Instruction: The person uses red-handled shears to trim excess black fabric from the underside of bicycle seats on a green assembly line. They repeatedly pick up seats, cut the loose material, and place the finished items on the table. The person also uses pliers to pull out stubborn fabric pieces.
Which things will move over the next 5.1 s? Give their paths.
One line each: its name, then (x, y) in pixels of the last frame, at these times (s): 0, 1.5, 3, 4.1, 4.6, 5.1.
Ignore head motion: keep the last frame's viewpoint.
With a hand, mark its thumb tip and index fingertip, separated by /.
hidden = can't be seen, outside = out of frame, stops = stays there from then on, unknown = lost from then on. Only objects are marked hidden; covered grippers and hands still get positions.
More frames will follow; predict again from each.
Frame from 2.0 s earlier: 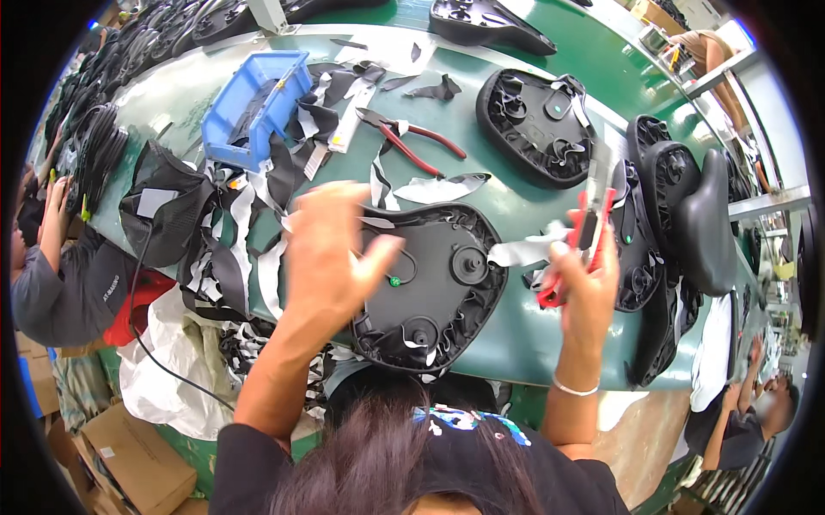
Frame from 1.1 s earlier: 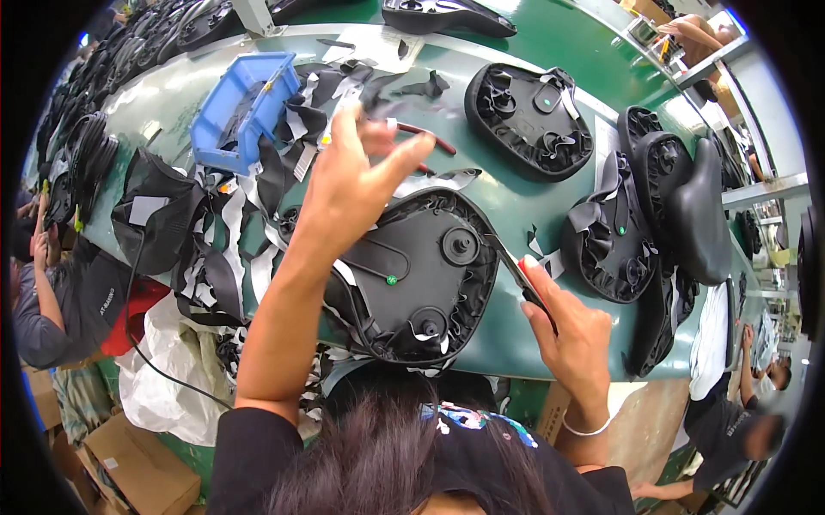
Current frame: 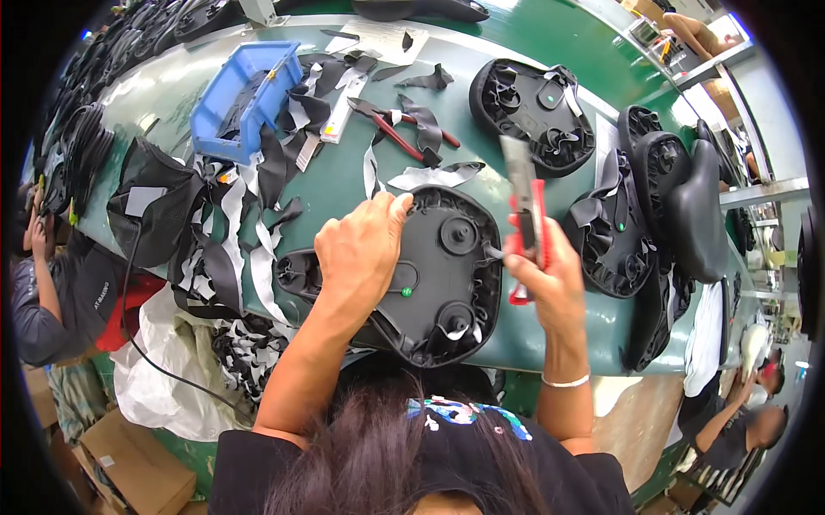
red utility knife: (526, 221) (533, 290) (547, 205) (521, 246) (512, 333) (543, 220)
black bicycle seat: (412, 274) (423, 289) outside stops
black bicycle seat: (532, 116) (532, 116) (532, 116) (425, 233) (409, 263) (411, 271)
left hand: (410, 198)/(387, 210) (414, 214)/(395, 198) (396, 134)/(409, 148) (455, 146)/(440, 150) (375, 193)/(366, 184) (395, 218)/(375, 179)
right hand: (511, 261)/(521, 213) (547, 319)/(537, 272) (522, 209)/(522, 199) (539, 279)/(539, 238) (507, 348)/(527, 305) (513, 251)/(531, 209)

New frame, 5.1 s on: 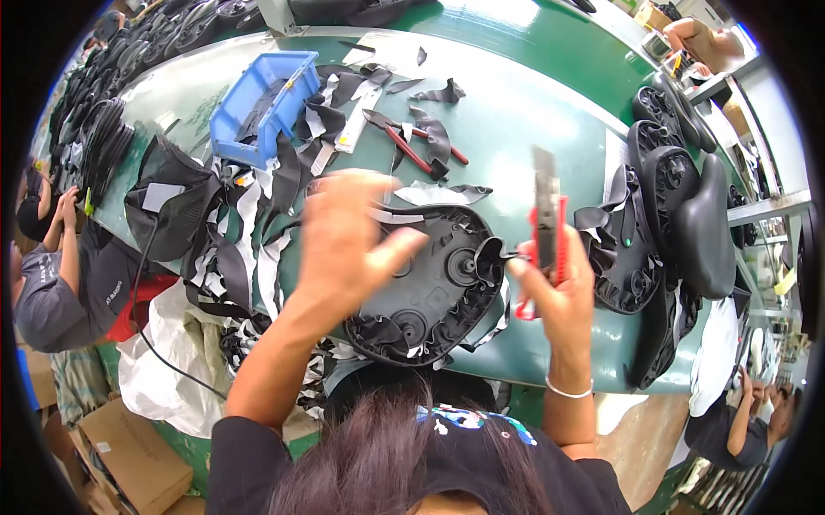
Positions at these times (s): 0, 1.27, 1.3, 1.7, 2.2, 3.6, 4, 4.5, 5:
red utility knife: (545, 232) (506, 258) (509, 255) (505, 276) (529, 235) (538, 228) (587, 74) (644, 109) (574, 40)
black bicycle seat: (415, 281) (415, 244) (416, 243) (418, 242) (431, 292) (417, 274) outside stops
black bicycle seat: hidden (636, 69) (636, 69) (636, 69) (636, 69) (636, 69) (636, 69) (636, 69) (572, 15)
left hand: (400, 228)/(381, 190) (441, 146)/(438, 145) (446, 153)/(441, 153) (374, 103)/(410, 144) (231, 236)/(308, 313) (391, 186)/(388, 202) (473, 117)/(462, 111) (459, 119)/(452, 120) (463, 141)/(454, 141)
right hand: (515, 262)/(534, 221) (517, 290)/(522, 243) (522, 284)/(527, 235) (515, 303)/(518, 256) (540, 254)/(509, 223) (519, 251)/(545, 206) (574, 67)/(579, 68) (632, 110)/(629, 106) (570, 26)/(579, 32)

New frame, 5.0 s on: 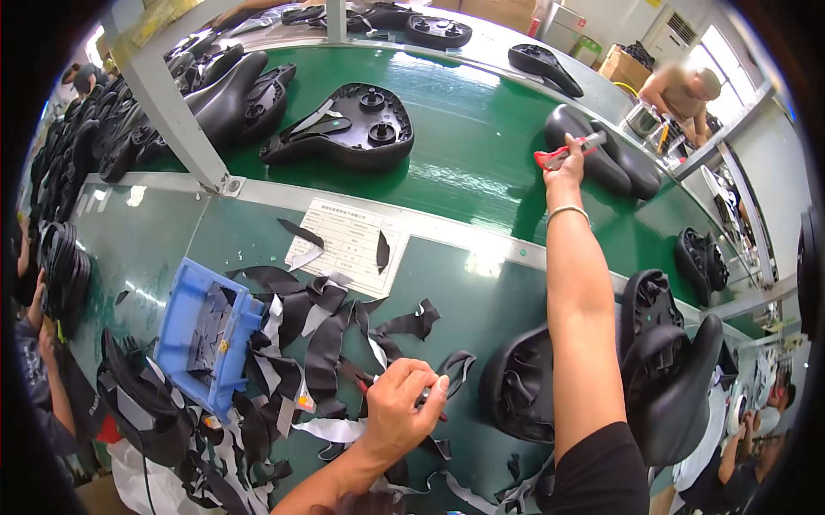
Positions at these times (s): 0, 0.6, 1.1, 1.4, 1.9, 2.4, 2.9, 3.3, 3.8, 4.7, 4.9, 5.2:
red utility knife: (569, 152) (689, 402) (680, 153) (630, 173) (603, 122) outside (498, 500) outside (521, 474) (473, 507) (465, 510) (479, 489)
black bicycle seat: (580, 144) (636, 388) (595, 380) stops
black bicycle seat: (630, 164) (630, 164) (630, 164) (630, 164) (561, 131) (422, 467) (391, 490) (386, 493) outside outside (390, 505) (397, 475)
left hand: (443, 379)/(433, 382) (449, 361)/(437, 365) (438, 373)/(428, 378) (422, 389)/(414, 392) (436, 373)/(429, 377) (386, 432)/(406, 403) (392, 473)/(390, 445) (370, 481)/(365, 446) (323, 507)/(288, 481) outside (272, 492)/(298, 514) (411, 465)/(399, 464)
right hand: (566, 136)/(573, 139) (686, 399)/(682, 367) (671, 132)/(674, 133) (627, 157)/(630, 162) (593, 120)/(590, 110) outside (500, 510)/(503, 495) outside/(485, 506) (493, 491)/(509, 458) outside/(480, 498) outside/(475, 506) (486, 504)/(489, 477)

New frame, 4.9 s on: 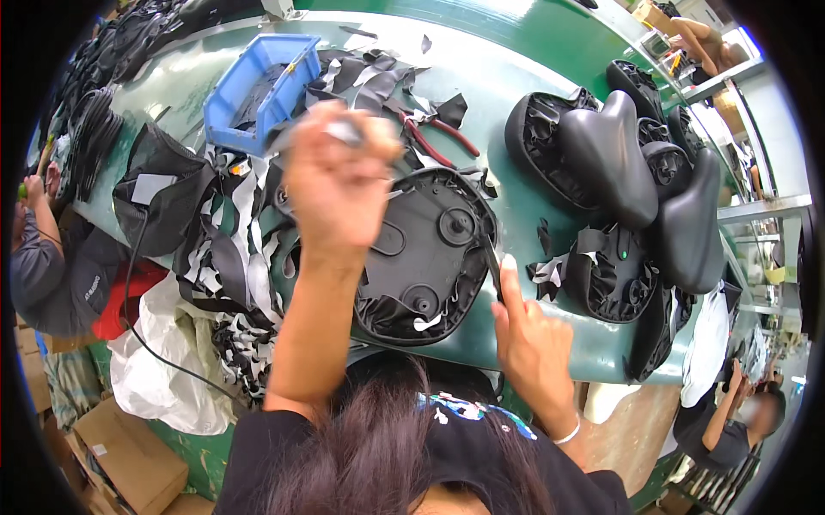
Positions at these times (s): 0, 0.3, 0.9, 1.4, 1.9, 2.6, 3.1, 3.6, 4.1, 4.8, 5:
red utility knife: (495, 273) (511, 233) (521, 232) (548, 272) (507, 363) (613, 36) (578, 39) (544, 224) (521, 290) (585, 225) (513, 229)
black bicycle seat: (412, 257) (419, 247) (446, 291) (448, 298) outside outside outside outside hidden hidden hidden
black bicycle seat: (635, 88) (635, 88) (635, 88) (635, 88) (635, 88) (635, 88) outside (424, 258) (423, 252) (407, 266) (403, 272)
left hand: (316, 103)/(330, 141) (445, 173)/(434, 165) (230, 197)/(280, 245) (508, 246)/(505, 237) (204, 84)/(235, 85) (450, 198)/(454, 171) (419, 149)/(414, 132) (429, 175)/(433, 177) (428, 162)/(416, 153) (316, 226)/(271, 198) (470, 263)/(479, 224)
right hand: (496, 308)/(507, 261) (519, 260)/(521, 212) (541, 246)/(516, 219) (558, 296)/(546, 250) (499, 391)/(520, 344) (596, 22)/(600, 20) (565, 26)/(568, 34) (524, 249)/(528, 222) (526, 319)/(518, 282) (560, 246)/(576, 210) (500, 265)/(522, 211)

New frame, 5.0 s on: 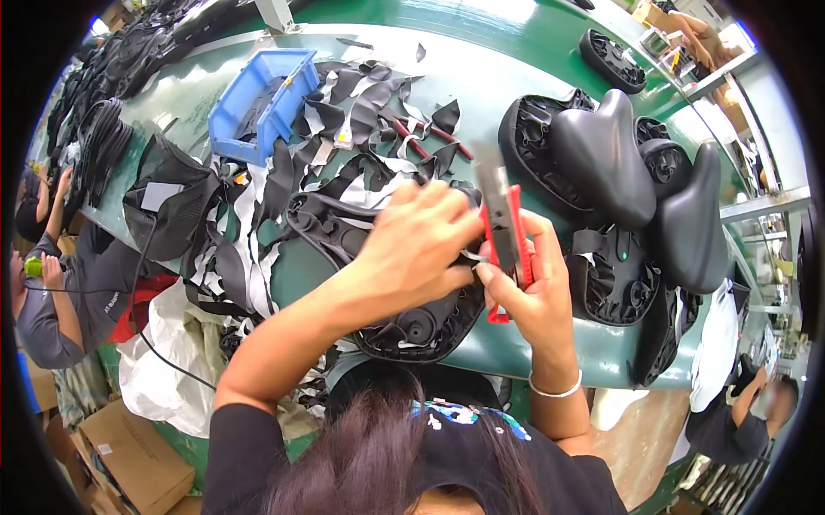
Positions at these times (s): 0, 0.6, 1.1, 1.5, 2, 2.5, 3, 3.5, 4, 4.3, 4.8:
red utility knife: (504, 232) (502, 278) (515, 245) (544, 233) (567, 291) (523, 289) (533, 241) (683, 291) (563, 3) (516, 26) (574, 142)
black bicycle seat: (400, 277) (410, 270) (432, 246) (449, 278) (471, 302) (449, 243) (447, 261) (428, 170) outside stops
black bicycle seat: (612, 61) (612, 61) (612, 61) (612, 61) (612, 61) (612, 61) (612, 61) (612, 61) (612, 61) outside (459, 84)
left hand: (464, 267)/(472, 228) (465, 187)/(478, 205) (451, 190)/(429, 194) (350, 196)/(403, 210) (349, 238)/(349, 214) (437, 274)/(395, 212) (433, 315)/(408, 253) (371, 136)/(391, 136) (505, 185)/(498, 181) (503, 191)/(496, 188) (395, 74)/(439, 79)
right hand: (491, 267)/(513, 214) (507, 308)/(515, 256) (529, 270)/(523, 228) (556, 247)/(533, 214) (567, 312)/(563, 264) (512, 316)/(534, 270) (528, 275)/(563, 231) (660, 294)/(679, 275) (545, 3)/(552, 8) (498, 21)/(508, 24) (548, 154)/(552, 145)

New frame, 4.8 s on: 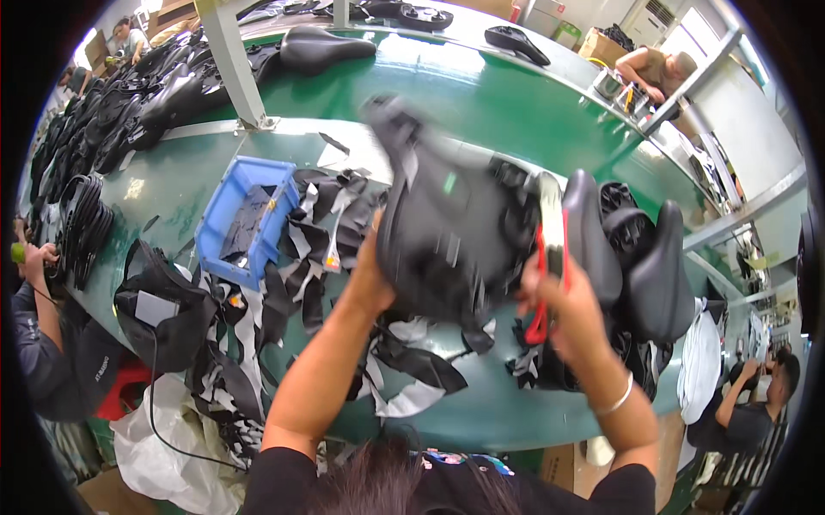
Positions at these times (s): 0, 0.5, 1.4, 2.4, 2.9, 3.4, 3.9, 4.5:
red utility knife: (548, 260) (528, 377) (507, 325) (517, 369) (517, 371) (514, 338) (531, 383) (511, 380)
black bicycle seat: (445, 225) (429, 368) (406, 375) (439, 389) (429, 392) (441, 388) (452, 400) (436, 415)
left hand: (380, 206)/(419, 197) (440, 304)/(440, 290) (358, 346)/(348, 326) (436, 333)/(433, 350) (484, 331)/(465, 328) (363, 261)/(417, 276) (144, 331)/(163, 384) (387, 243)/(395, 277)
right hand: (526, 279)/(528, 262) (520, 396)/(531, 360) (472, 354)/(509, 307) (523, 395)/(519, 362) (514, 388)/(519, 351) (525, 367)/(515, 337) (547, 400)/(533, 365) (529, 407)/(518, 371)

